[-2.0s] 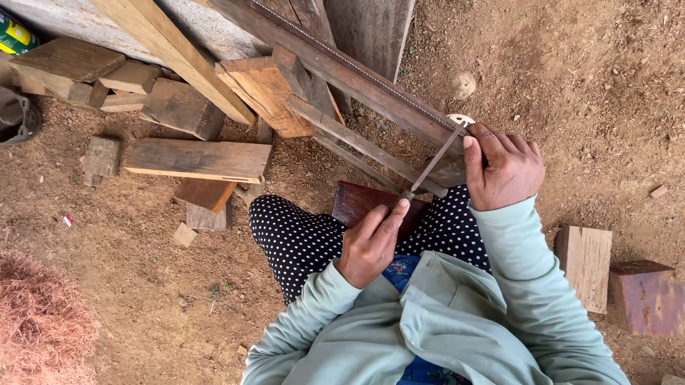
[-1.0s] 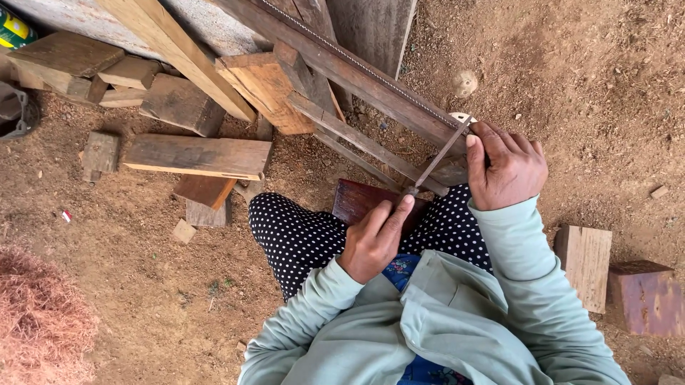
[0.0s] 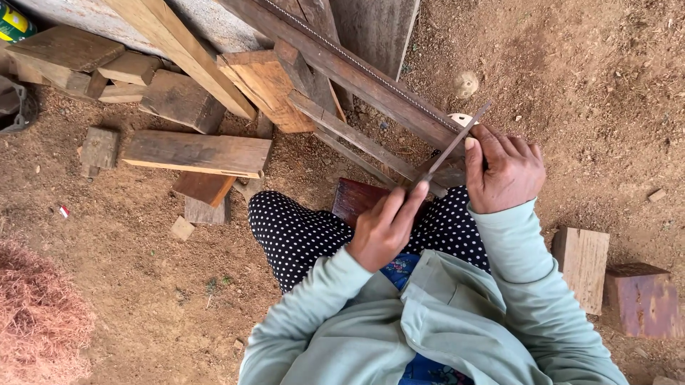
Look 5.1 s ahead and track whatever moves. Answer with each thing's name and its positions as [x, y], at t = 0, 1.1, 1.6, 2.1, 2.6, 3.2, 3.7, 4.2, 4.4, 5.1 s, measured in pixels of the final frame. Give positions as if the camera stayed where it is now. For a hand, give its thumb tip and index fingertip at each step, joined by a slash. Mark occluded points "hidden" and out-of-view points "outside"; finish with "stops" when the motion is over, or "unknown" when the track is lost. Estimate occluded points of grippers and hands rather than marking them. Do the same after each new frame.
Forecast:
metal file with dark handle: [448, 150] [467, 122] [442, 158] [449, 134] [446, 156] [472, 120] [450, 152] [487, 106] [452, 115] [467, 121]
hand saw in wooden clamp frame: [350, 73] [342, 72] [347, 74] [343, 75] [348, 73] [341, 72] [344, 72] [335, 68] stops
left hand: [409, 206]/[424, 182] [423, 178]/[430, 150] [401, 217]/[409, 195] [413, 191]/[418, 164] [399, 219]/[412, 196] [430, 179]/[437, 153] [403, 213]/[417, 189] [438, 173]/[447, 142] [413, 181]/[417, 155] [425, 183]/[436, 155]

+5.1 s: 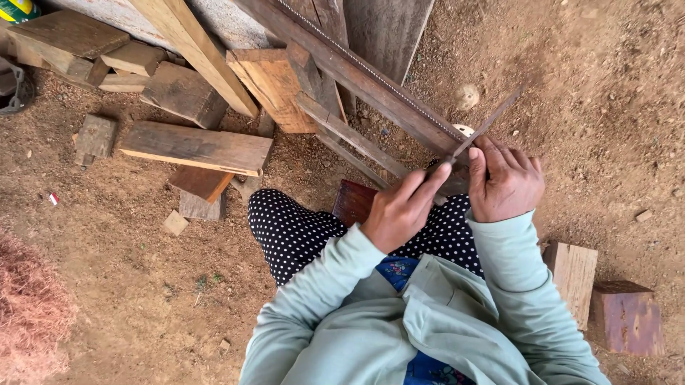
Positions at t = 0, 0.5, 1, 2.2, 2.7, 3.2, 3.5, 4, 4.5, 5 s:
metal file with dark handle: [476, 134] [450, 159] [463, 137] [454, 129] [397, 182] [383, 199] [258, 136] [259, 97] [253, 133] [264, 123]
hand saw in wooden clamp frame: [352, 76] [359, 81] [354, 75] [349, 74] [325, 78] [322, 72] [322, 76] [320, 101] [320, 118] [334, 98]
left hand: [431, 190]/[445, 164] [411, 216]/[418, 191] [421, 197]/[433, 173] [418, 179]/[425, 153] [371, 233]/[372, 210] [365, 242]/[364, 221] [284, 164]/[281, 157] [284, 109]/[282, 105] [287, 148]/[281, 140] [299, 141]/[293, 132]
right hand: [474, 147]/[480, 142] [477, 144]/[481, 141] [476, 144]/[481, 141] [476, 147]/[479, 138] [467, 156]/[469, 145] [455, 154]/[465, 146] [456, 163]/[467, 156] [450, 181]/[461, 171] [486, 137]/[491, 127] [539, 80]/[520, 77]

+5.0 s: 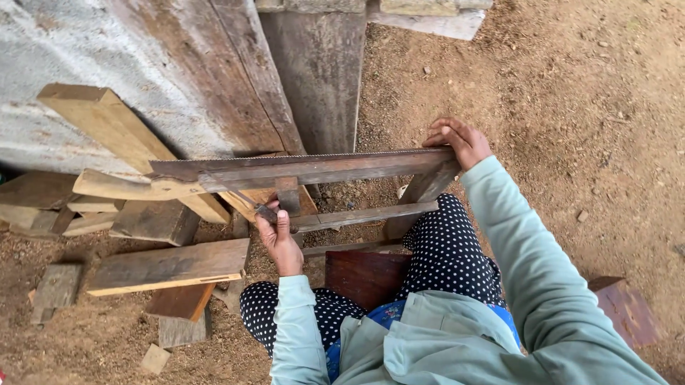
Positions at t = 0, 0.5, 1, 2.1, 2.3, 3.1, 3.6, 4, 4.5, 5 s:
metal file with dark handle: [250, 203] [254, 199] [255, 198] [403, 193] [413, 202] [433, 178] [424, 196] [431, 178] [421, 189] [420, 195]
hand saw in wooden clamp frame: [304, 171] [306, 172] [303, 170] [309, 184] [320, 185] [333, 182] [318, 184] stops
left hand: [283, 211]/[276, 206] [286, 209]/[280, 203] [287, 210]/[278, 202] [383, 245]/[385, 220] [395, 260]/[397, 232] [416, 229]/[422, 205] [403, 251]/[408, 227] [409, 230]/[421, 206] [402, 246]/[405, 221] [398, 252]/[404, 227]
right hand: [446, 125]/[434, 127] [445, 142]/[436, 139] [429, 159]/[429, 153] [450, 177]/[441, 165] [452, 179]/[441, 165] [447, 186]/[439, 170] [441, 193]/[436, 168] [439, 190]/[437, 169] [440, 180]/[434, 168] [439, 177]/[435, 164]

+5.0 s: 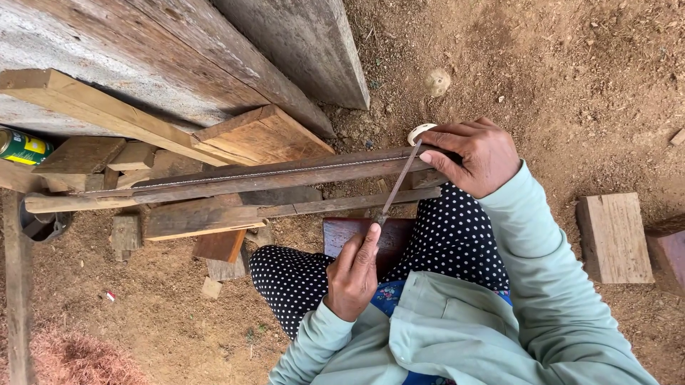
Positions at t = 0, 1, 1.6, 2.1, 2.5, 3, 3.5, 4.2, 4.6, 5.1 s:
metal file with dark handle: [400, 180] [416, 141] [399, 171] [395, 141] [394, 172] [380, 143] [391, 166] [407, 130] [390, 159] [406, 123]
hand saw in wooden clamp frame: [262, 181] [262, 183] [261, 172] [260, 176] [261, 173] [257, 172] [255, 164] stops
left hand: [374, 247]/[374, 226] [389, 204]/[388, 174] [375, 236]/[375, 214] [372, 214]/[370, 186] [372, 238]/[372, 216] [359, 208]/[355, 180] [368, 232]/[366, 209] [379, 200]/[383, 169] [366, 229]/[363, 202] [383, 193]/[379, 161]
right hand: [422, 159]/[422, 137] [421, 164]/[423, 144] [420, 151]/[421, 134] [418, 155]/[418, 136] [419, 150]/[420, 133] [419, 149]/[419, 133] [419, 140]/[419, 127] stops

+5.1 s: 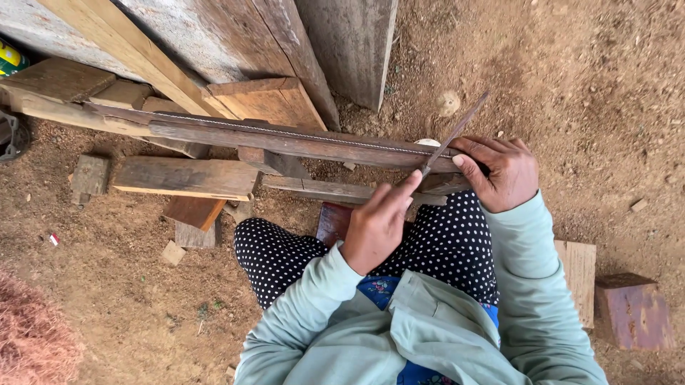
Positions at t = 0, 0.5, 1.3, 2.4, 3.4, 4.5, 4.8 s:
metal file with dark handle: [448, 140] [419, 177] [367, 156] [389, 177] [394, 180] [395, 189] [403, 177]
left hand: [406, 203]/[415, 171] [380, 240]/[387, 214] [346, 212]/[345, 184] [353, 237]/[354, 212] [362, 243]/[365, 219] [365, 250]/[368, 224] [369, 242]/[374, 219]
right hand: [453, 158]/[454, 143] [455, 154]/[454, 141] [440, 158]/[443, 140] [435, 156]/[435, 145] [429, 157]/[431, 147] stops

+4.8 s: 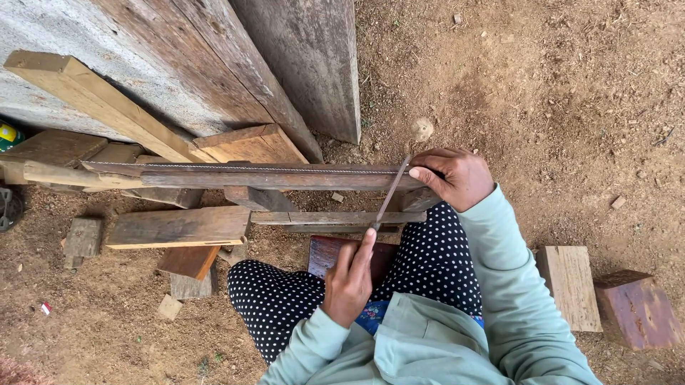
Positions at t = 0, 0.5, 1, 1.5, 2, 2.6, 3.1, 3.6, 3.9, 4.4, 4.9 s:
metal file with dark handle: [391, 191] [391, 184] [390, 199] [385, 181] [371, 205] [385, 197] [391, 179] [385, 190] [384, 190] [385, 168] [385, 190]
left hand: [367, 257]/[369, 233] [365, 249]/[365, 223] [368, 260]/[368, 234] [363, 239]/[363, 211] [351, 263]/[350, 240] [360, 262]/[360, 236] [370, 240]/[372, 214] [361, 253]/[361, 227] [362, 254]/[363, 227] [361, 228]/[362, 201] [361, 256]/[360, 230]
right hand: [412, 172]/[412, 165] [410, 178]/[412, 163] [410, 177]/[413, 165] [407, 190]/[411, 175] [397, 185]/[416, 177] [409, 175]/[410, 162] [405, 175]/[408, 163] [406, 171]/[411, 160] [407, 170]/[410, 159] stops

